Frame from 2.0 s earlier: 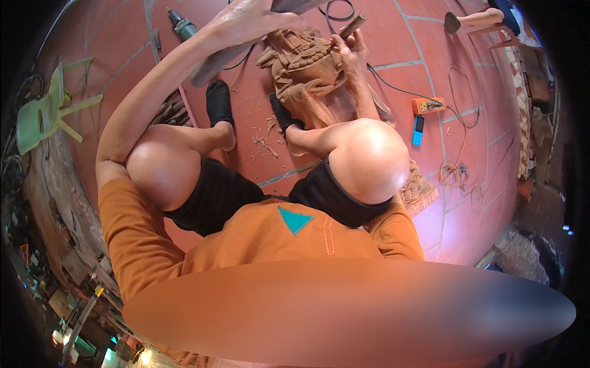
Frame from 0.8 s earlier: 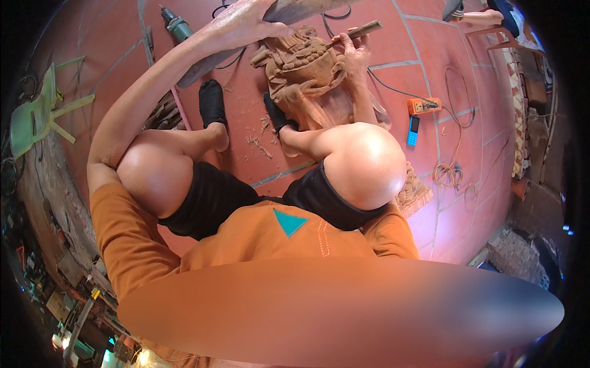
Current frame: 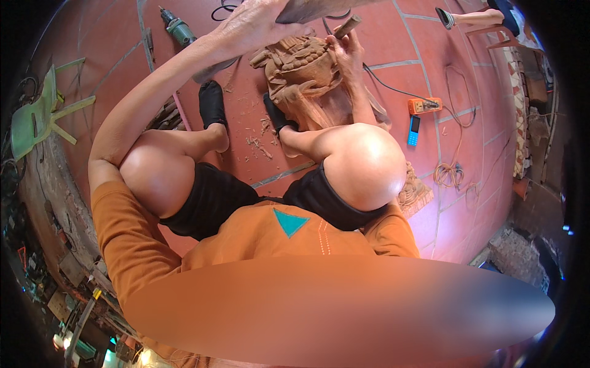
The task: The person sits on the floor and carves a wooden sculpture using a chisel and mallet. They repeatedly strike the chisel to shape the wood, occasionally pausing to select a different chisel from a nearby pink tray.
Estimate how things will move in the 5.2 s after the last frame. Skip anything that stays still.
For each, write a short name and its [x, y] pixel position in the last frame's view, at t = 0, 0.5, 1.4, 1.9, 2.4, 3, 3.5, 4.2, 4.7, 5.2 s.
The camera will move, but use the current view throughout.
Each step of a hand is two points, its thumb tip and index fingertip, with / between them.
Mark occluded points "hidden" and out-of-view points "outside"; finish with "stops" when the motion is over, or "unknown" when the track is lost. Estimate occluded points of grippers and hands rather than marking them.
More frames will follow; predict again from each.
long flat wooden mallet: [284, 16] [294, 17] [275, 21] [270, 20] [283, 22] [273, 24] [278, 23] [295, 22] [294, 24] [284, 17]
wood-handled carving chisel: [343, 30] [339, 30] [326, 27] [335, 23] [338, 28] [355, 35] [355, 35] [345, 31] [353, 34] [362, 30]
left hand: [302, 29]/[288, 5] [304, 38]/[289, 14] [290, 38]/[273, 18] [289, 35]/[274, 21] [305, 36]/[285, 17] [285, 38]/[263, 23] [293, 39]/[271, 24] [314, 37]/[296, 16] [303, 40]/[283, 22] [296, 31]/[274, 17]
right hand: [328, 38]/[334, 30] [328, 39]/[333, 30] [319, 33]/[323, 27] [325, 33]/[326, 26] [328, 34]/[332, 28] [339, 34]/[345, 33] [337, 34]/[347, 35] [332, 31]/[340, 31] [341, 33]/[345, 33] [353, 27]/[353, 29]

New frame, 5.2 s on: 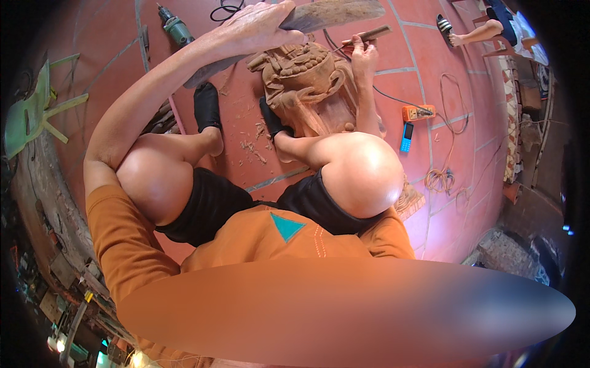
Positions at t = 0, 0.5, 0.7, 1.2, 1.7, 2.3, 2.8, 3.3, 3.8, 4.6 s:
long flat wooden mallet: [289, 23] [292, 21] [296, 15] [308, 16] [283, 20] [270, 23] [274, 23] [282, 19] [297, 29] [280, 14]
wood-handled carving chisel: [362, 38] [353, 38] [353, 36] [348, 36] [362, 47] [354, 37] [345, 34] [342, 31] [337, 40] [353, 38]
left hand: [300, 38]/[278, 22] [306, 38]/[281, 22] [318, 28]/[296, 10] [324, 35]/[298, 18] [300, 34]/[278, 22] [290, 38]/[269, 25] [293, 40]/[273, 24] [299, 33]/[280, 16] [310, 44]/[295, 19] [299, 29]/[274, 13]
right hand: [354, 34]/[353, 36] [343, 37]/[345, 38] [342, 36]/[345, 37] [338, 36]/[344, 37] [354, 44]/[352, 44] [348, 41]/[348, 32] [338, 41]/[338, 30] [331, 40]/[334, 35] [330, 43]/[334, 35] [341, 38]/[344, 35]

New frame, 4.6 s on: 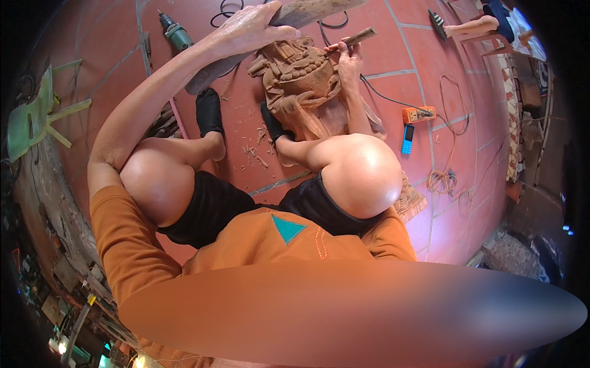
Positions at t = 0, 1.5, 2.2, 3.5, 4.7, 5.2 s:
long flat wooden mallet: [278, 20] [270, 24] [273, 30] [252, 28] [237, 33] [170, 29]
wood-handled carving chisel: [351, 41] [354, 38] [340, 36] [367, 44] [328, 42] [328, 63]
left hand: [296, 34]/[273, 19] [287, 39]/[268, 26] [293, 44]/[275, 24] [274, 39]/[256, 27] [246, 41]/[236, 41] [190, 21]/[192, 26]
right hand: [340, 42]/[342, 39] [342, 41]/[342, 37] [333, 43]/[331, 34] [355, 45]/[357, 43] [313, 53]/[314, 52] [308, 66]/[312, 65]

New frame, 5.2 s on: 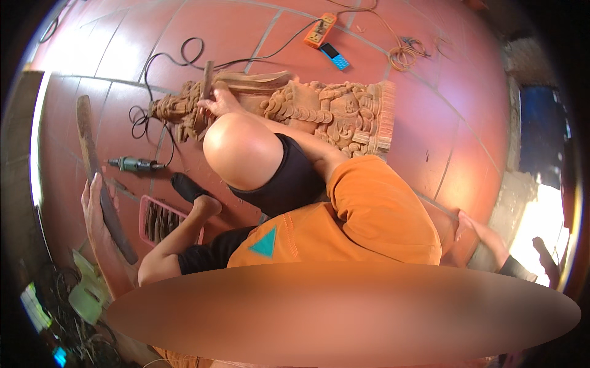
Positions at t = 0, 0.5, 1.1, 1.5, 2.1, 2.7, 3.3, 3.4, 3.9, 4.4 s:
long flat wooden mallet: [96, 179] [109, 212] [106, 210] [111, 209] [113, 209] [114, 208] [116, 209] stops
wood-handled carving chisel: [207, 85] [238, 57] [202, 57] [201, 58] [205, 61] [205, 68] [211, 60] [210, 61] [212, 55] [204, 60]
left hand: [98, 167]/[105, 166] [101, 194]/[110, 186] [98, 189]/[107, 184] [102, 182]/[110, 180] [109, 179]/[114, 184] [109, 178]/[115, 182] [111, 179]/[117, 181] stops
right hand: [198, 102]/[201, 98] [222, 74]/[229, 63] [199, 72]/[202, 62] [198, 72]/[201, 61] [200, 78]/[203, 70] [199, 80]/[200, 71] [201, 77]/[204, 67] [201, 78]/[204, 68] [203, 73]/[205, 65] [199, 77]/[200, 69]

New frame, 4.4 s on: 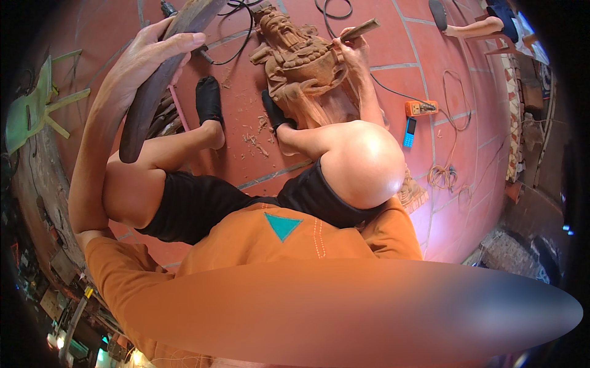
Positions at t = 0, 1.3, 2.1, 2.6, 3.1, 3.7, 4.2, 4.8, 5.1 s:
long flat wooden mallet: [161, 70] [173, 66] [285, 23] [295, 18] [286, 18] [287, 18] [284, 16] [282, 28] [277, 14]
wood-handled carving chisel: [352, 34] [346, 38] [339, 32] [347, 35] [357, 41] [342, 33] [336, 27] [334, 33] [353, 36]
left hand: [200, 36]/[194, 38] [212, 42]/[206, 40] [305, 40]/[291, 15] [312, 37]/[291, 13] [306, 37]/[279, 20] [305, 36]/[282, 13] [306, 32]/[284, 14] [298, 41]/[280, 20] [298, 29]/[275, 18]
right hand: [332, 39]/[340, 34] [329, 43]/[337, 37] [325, 42]/[332, 34] [327, 41]/[336, 34] [333, 43]/[340, 40] [325, 42]/[332, 36] [323, 40]/[328, 32] [323, 42]/[329, 36] [331, 40]/[336, 37]

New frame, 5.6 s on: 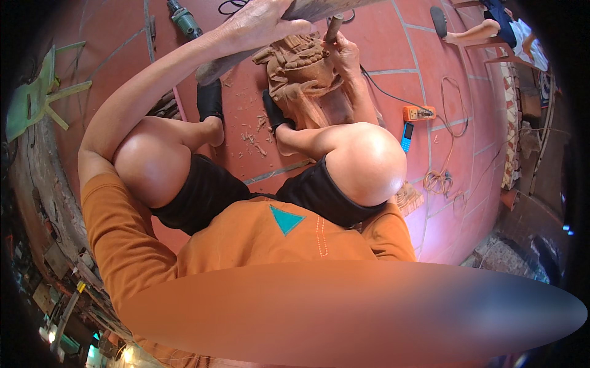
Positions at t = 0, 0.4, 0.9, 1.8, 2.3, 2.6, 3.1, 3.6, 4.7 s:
long flat wooden mallet: [289, 13] [284, 14] [271, 17] [286, 22] [294, 37] [301, 34] [284, 25] [289, 28] [302, 25]
wood-handled carving chisel: [332, 31] [333, 29] [358, 42] [343, 44] [334, 49] [336, 47] [348, 53] [356, 51] [338, 43]
left hand: [308, 29]/[288, 14] [307, 31]/[286, 14] [291, 31]/[270, 23] [305, 39]/[289, 19] [305, 55]/[287, 32] [310, 53]/[291, 30] [296, 43]/[273, 25] [298, 46]/[281, 24] [312, 43]/[294, 21]
right hand: [322, 44]/[325, 35] [322, 43]/[326, 32] [335, 43]/[340, 41] [325, 48]/[334, 44] [323, 50]/[330, 43] [325, 50]/[331, 44] [328, 52]/[336, 49] [333, 49]/[340, 49] [323, 45]/[337, 47]

